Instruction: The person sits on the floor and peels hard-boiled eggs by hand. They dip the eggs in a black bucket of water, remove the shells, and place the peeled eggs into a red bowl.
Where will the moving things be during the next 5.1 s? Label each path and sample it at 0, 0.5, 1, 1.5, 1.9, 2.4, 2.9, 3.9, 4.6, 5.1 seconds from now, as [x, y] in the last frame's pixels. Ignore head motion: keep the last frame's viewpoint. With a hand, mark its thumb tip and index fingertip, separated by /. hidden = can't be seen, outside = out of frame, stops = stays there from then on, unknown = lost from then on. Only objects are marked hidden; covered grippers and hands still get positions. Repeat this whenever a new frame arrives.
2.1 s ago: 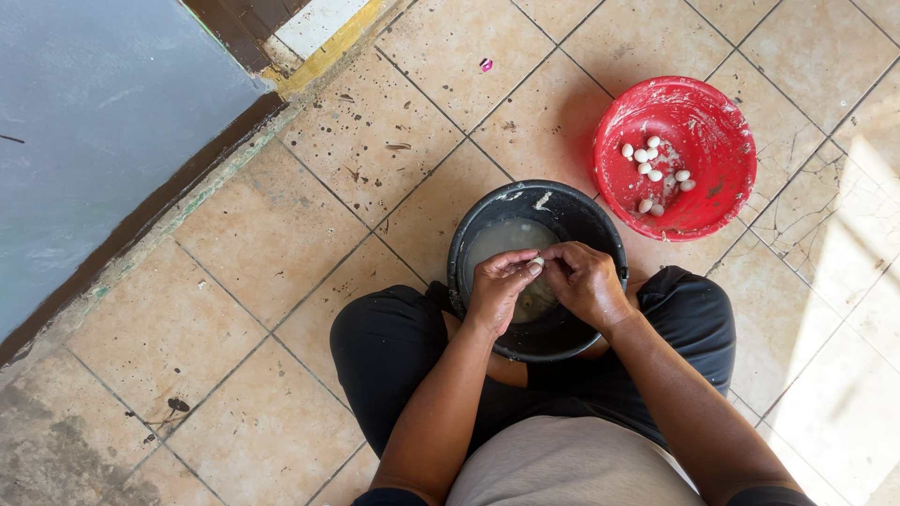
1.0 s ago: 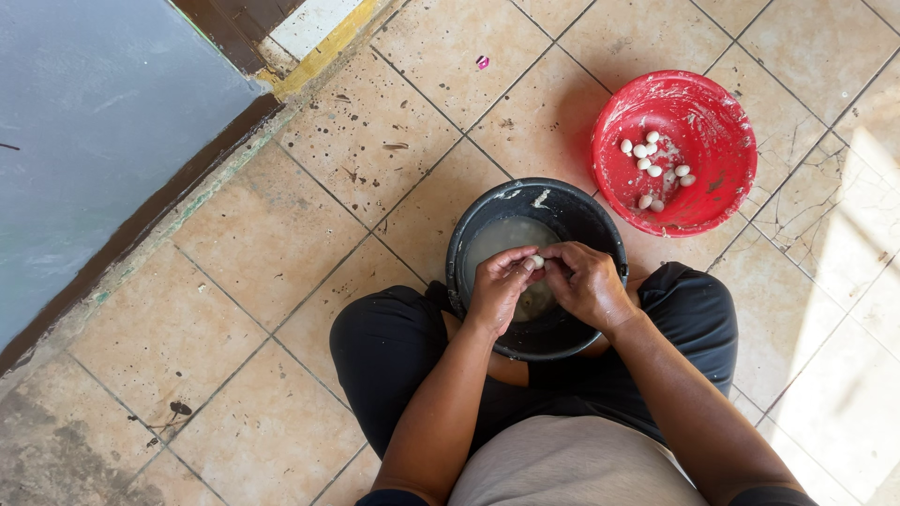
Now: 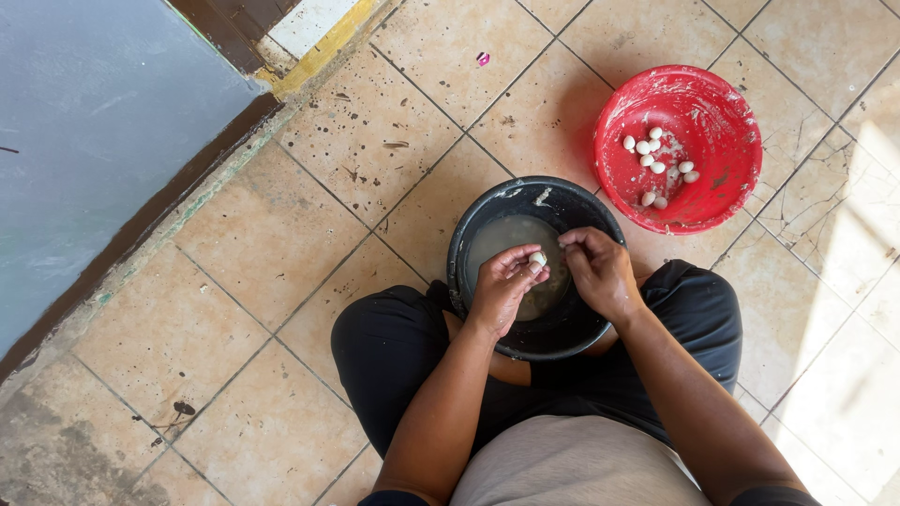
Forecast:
small white egg: [537, 260] [537, 263] [540, 260] [539, 263] [541, 264] [536, 265] [529, 260] [539, 264] [634, 149] [634, 149]
left hand: [539, 263]/[542, 248] [540, 269]/[542, 251] [539, 268]/[540, 245] [541, 268]/[542, 250] [544, 269]/[544, 248] [540, 265]/[545, 251] [532, 261]/[535, 246] [544, 272]/[547, 248] [490, 249]/[494, 242] [492, 252]/[498, 246]
right hand: [567, 247]/[561, 241] [551, 259]/[547, 253] [550, 256]/[554, 253] [556, 265]/[553, 253] [553, 259]/[555, 253] [559, 256]/[560, 252] [547, 267]/[545, 258] [576, 242]/[554, 245] [655, 196]/[660, 183] [537, 319]/[533, 319]

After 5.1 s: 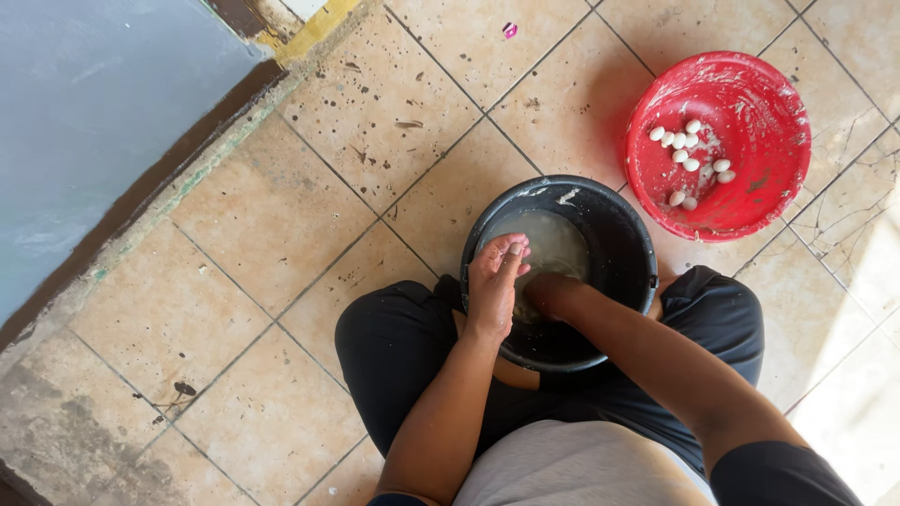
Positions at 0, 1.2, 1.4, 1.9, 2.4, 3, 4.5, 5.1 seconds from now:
small speckled egg: hidden [568, 260] [564, 262] [557, 272] [556, 269] [560, 282] [561, 284] [558, 289]
left hand: [517, 246]/[524, 238] [566, 270]/[567, 252] [559, 266]/[558, 250] [555, 270]/[551, 255] [551, 271]/[555, 255] [545, 276]/[548, 262] [542, 280]/[548, 268] [543, 281]/[547, 269]
right hand: [557, 312]/[552, 312] [577, 267]/[565, 258] [584, 275]/[580, 265] [574, 276]/[577, 267] [578, 269]/[576, 260] [582, 292]/[580, 282] [588, 287]/[588, 275] [578, 299]/[579, 292]

